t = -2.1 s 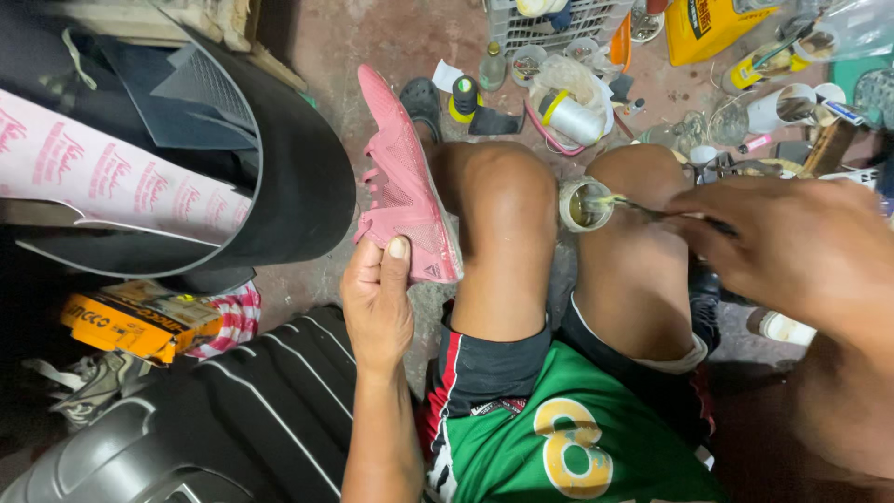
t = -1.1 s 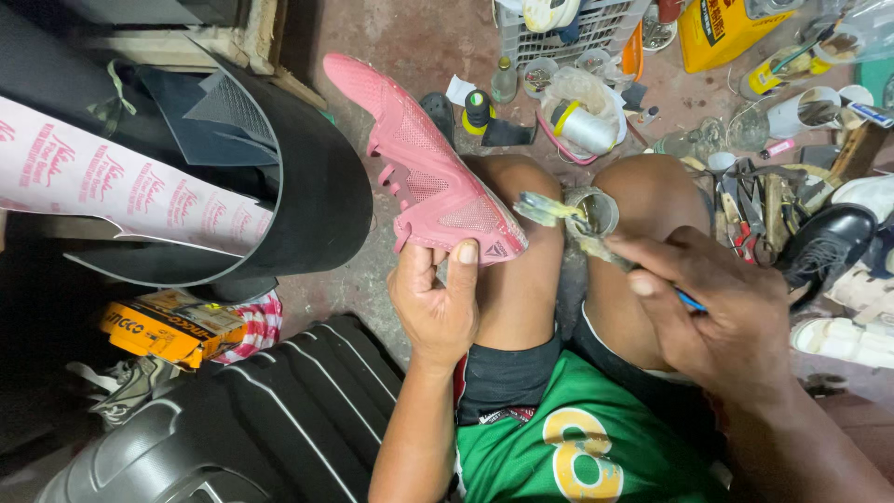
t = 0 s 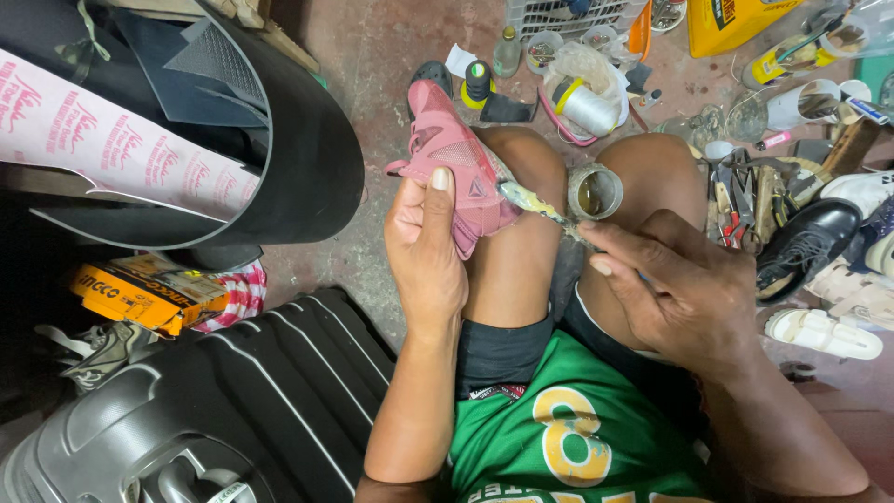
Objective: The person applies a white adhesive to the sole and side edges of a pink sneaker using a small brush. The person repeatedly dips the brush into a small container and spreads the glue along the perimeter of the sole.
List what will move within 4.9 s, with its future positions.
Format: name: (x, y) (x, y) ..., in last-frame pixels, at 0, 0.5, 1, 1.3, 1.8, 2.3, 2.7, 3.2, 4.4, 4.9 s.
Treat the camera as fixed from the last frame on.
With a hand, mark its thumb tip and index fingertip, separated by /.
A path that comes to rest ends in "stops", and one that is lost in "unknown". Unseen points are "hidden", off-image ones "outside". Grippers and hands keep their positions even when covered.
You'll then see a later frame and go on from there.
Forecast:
pink sneaker: (454, 168) (462, 174) (448, 169) (452, 159) (456, 162) (369, 163) (365, 159) (397, 125) (426, 242) (455, 252)
small blue-handled glue brush: (581, 236) (580, 234) (601, 247) (579, 256) (556, 235) (661, 212) (642, 207) (746, 234) (570, 285) (553, 276)
left hand: (439, 177)/(456, 152) (426, 169)/(449, 142) (397, 169)/(420, 138) (398, 182)/(424, 141) (413, 190)/(427, 143) (416, 234)/(395, 208) (430, 230)/(388, 177) (396, 174)/(386, 150) (349, 224)/(347, 188) (382, 225)/(381, 187)
right hand: (595, 261)/(593, 225) (595, 259)/(594, 224) (616, 268)/(612, 233) (603, 273)/(591, 245) (580, 254)/(566, 229) (667, 219)/(671, 206) (640, 207)/(643, 201) (801, 244)/(766, 225) (601, 308)/(591, 275) (574, 297)/(563, 264)

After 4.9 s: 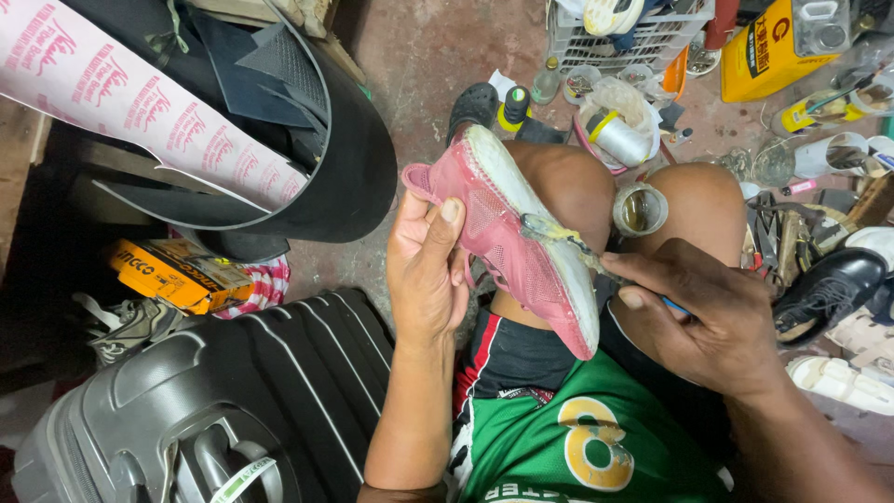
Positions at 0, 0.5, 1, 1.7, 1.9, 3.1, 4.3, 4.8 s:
pink sneaker: (513, 238) (529, 243) (538, 242) (549, 241) (556, 250) (539, 238) (544, 235) (526, 229)
small blue-handled glue brush: (603, 268) (607, 249) (638, 259) (625, 238) (624, 220) (659, 254) (678, 246) (665, 274)
left hand: (450, 205)/(450, 172) (482, 214)/(478, 188) (496, 210)/(492, 193) (513, 207)/(506, 194) (525, 214)/(521, 199) (502, 199)/(500, 189) (535, 253)/(521, 197) (540, 266)/(516, 221)
right hand: (621, 291)/(616, 256) (616, 277)/(617, 240) (659, 279)/(653, 248) (641, 263)/(639, 232) (640, 250)/(643, 216) (689, 275)/(678, 241) (695, 266)/(697, 236) (690, 293)/(691, 256)

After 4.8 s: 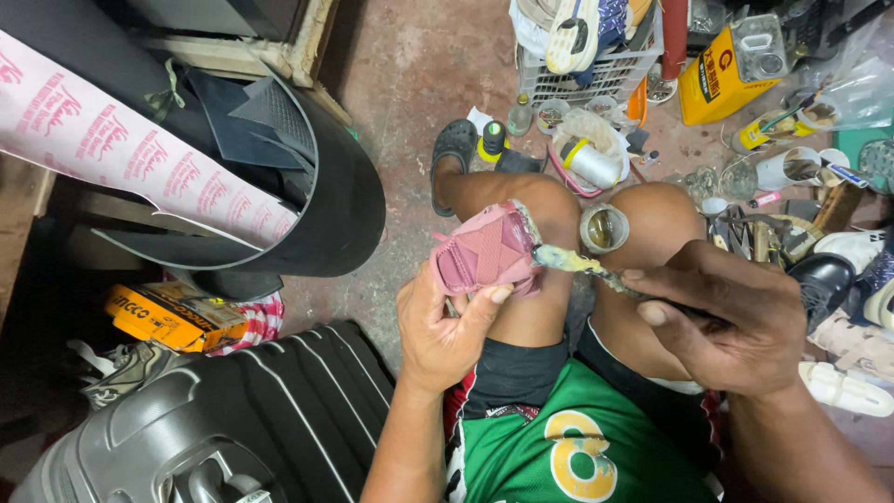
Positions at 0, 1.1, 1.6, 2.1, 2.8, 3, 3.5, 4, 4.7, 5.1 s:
pink sneaker: (492, 251) (430, 270) (462, 263) (479, 268) (516, 286) (495, 272) (495, 265) stops
small blue-handled glue brush: (622, 285) (690, 223) (605, 232) (717, 228) (591, 257) (605, 285) (578, 274) (581, 285) (581, 277) (578, 303)
left hand: (507, 285)/(482, 245) (378, 288)/(366, 231) (420, 272)/(408, 235) (432, 247)/(425, 207) (472, 244)/(474, 203) (451, 236)/(446, 196) (454, 233)/(451, 189) (449, 231)/(444, 188) (455, 237)/(451, 191) (453, 236)/(448, 193)
right hand: (646, 302)/(642, 268) (718, 241)/(711, 201) (607, 225)/(617, 228) (766, 242)/(741, 224) (621, 273)/(601, 244) (636, 299)/(617, 274) (598, 289)/(584, 265) (604, 298)/(586, 278) (611, 290)/(595, 274) (613, 315)/(595, 295)

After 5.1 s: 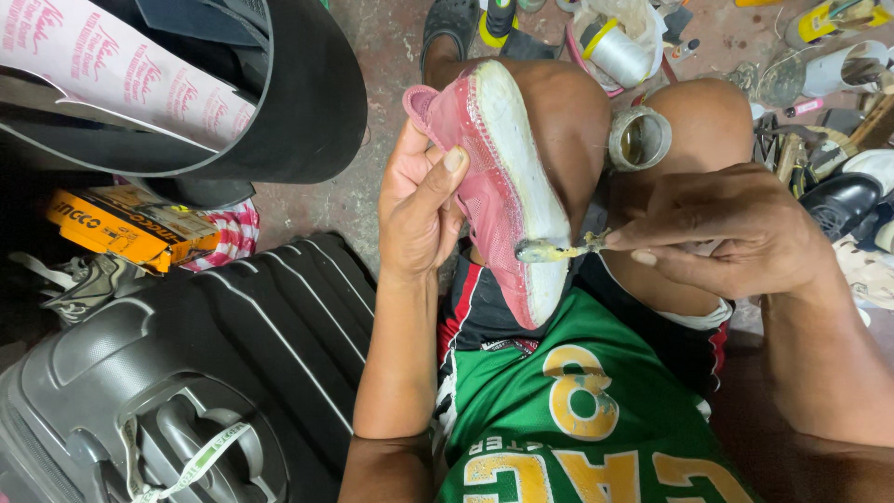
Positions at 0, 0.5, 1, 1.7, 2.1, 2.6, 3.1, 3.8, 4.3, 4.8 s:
pink sneaker: (500, 191) (513, 202) (507, 194) (433, 170) (426, 175) (461, 130) (479, 122) (479, 136) (483, 151) (487, 150)
small blue-handled glue brush: (601, 243) (612, 205) (606, 237) (770, 185) (655, 147) (721, 224) (635, 267) (614, 250) (596, 231) (606, 218)
left hand: (457, 156)/(452, 98) (471, 166)/(469, 103) (469, 159)/(469, 105) (393, 169)/(373, 123) (368, 154)/(350, 118) (386, 86)/(395, 55) (406, 86)/(411, 51) (412, 108)/(413, 78) (424, 136)/(404, 77) (472, 170)/(409, 79)
right hand: (640, 258)/(624, 235) (653, 221)/(640, 201) (650, 246)/(627, 232) (787, 205)/(770, 174) (673, 170)/(688, 163) (768, 243)/(759, 230) (656, 284)/(656, 254) (628, 275)/(636, 244) (609, 254)/(618, 221) (620, 242)/(628, 207)

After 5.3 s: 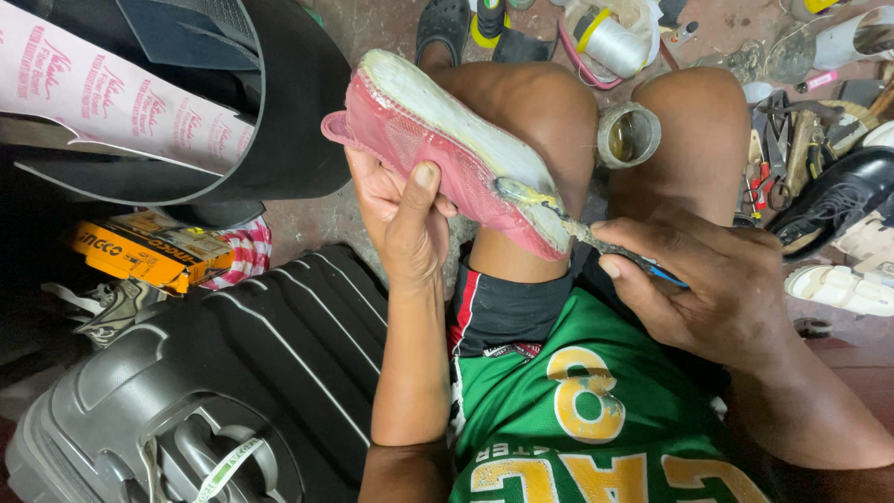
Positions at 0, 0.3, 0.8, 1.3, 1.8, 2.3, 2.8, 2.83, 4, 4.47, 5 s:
pink sneaker: (453, 154) (450, 148) (436, 142) (428, 145) (430, 151) (409, 164) (433, 174) (435, 173) (465, 170) stops
small blue-handled glue brush: (590, 236) (589, 234) (588, 241) (605, 253) (587, 205) (655, 127) (765, 183) (765, 195) (633, 235) (610, 220) (605, 208)
left hand: (426, 163)/(370, 97) (408, 149)/(366, 95) (380, 139)/(356, 99) (365, 142)/(360, 108) (366, 152)/(360, 123) (353, 187)/(356, 155) (401, 195)/(387, 153) (401, 196)/(387, 151) (429, 184)/(414, 143) (439, 192)/(419, 151) (447, 189)/(426, 154)
right hand: (605, 258)/(608, 225) (605, 256)/(606, 223) (606, 263)/(607, 234) (627, 274)/(627, 241) (619, 221)/(614, 185) (662, 140)/(686, 140) (774, 178)/(744, 157) (776, 199)/(745, 178) (670, 261)/(665, 220) (643, 245)/(639, 205) (639, 234)/(632, 194)

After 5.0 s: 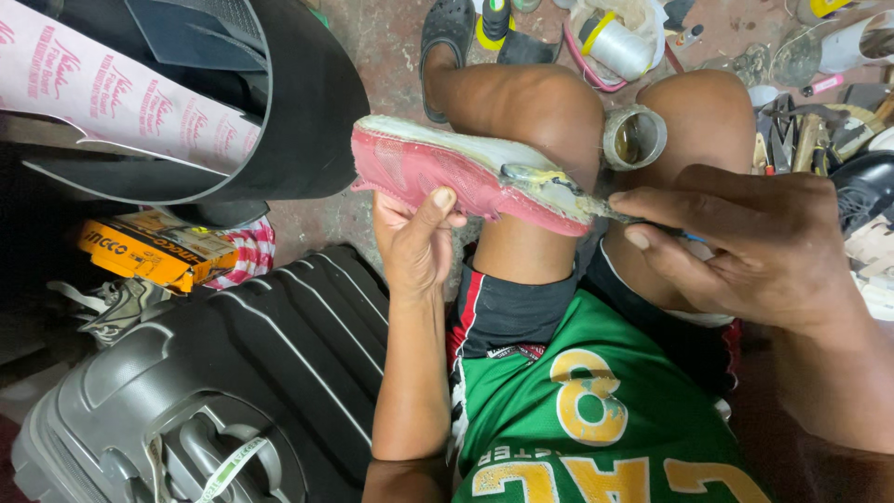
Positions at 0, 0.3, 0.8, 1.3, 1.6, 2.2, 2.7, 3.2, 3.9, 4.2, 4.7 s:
pink sneaker: (467, 173) (459, 167) (452, 161) (446, 158) (444, 156) (401, 175) (354, 171) (389, 176) (392, 173) (396, 177) (435, 181)
small blue-handled glue brush: (601, 208) (602, 209) (608, 210) (610, 206) (613, 206) (728, 164) (682, 143) (719, 176) (713, 186) (780, 182) (683, 205)
left hand: (445, 191)/(424, 156) (432, 179)/(413, 149) (420, 172)/(403, 146) (407, 166)/(397, 143) (401, 167)/(392, 141) (387, 208)/(365, 170) (374, 195)/(348, 175) (337, 183)/(341, 157) (365, 180)/(353, 163) (347, 172)/(352, 153) (389, 179)/(401, 179)
right hand: (635, 233)/(627, 194) (643, 235)/(631, 197) (650, 240)/(639, 201) (649, 237)/(642, 202) (654, 238)/(645, 205) (742, 180)/(737, 147) (691, 153)/(696, 150) (759, 183)/(737, 162) (755, 200)/(734, 182) (819, 186)/(776, 180) (731, 219)/(725, 196)

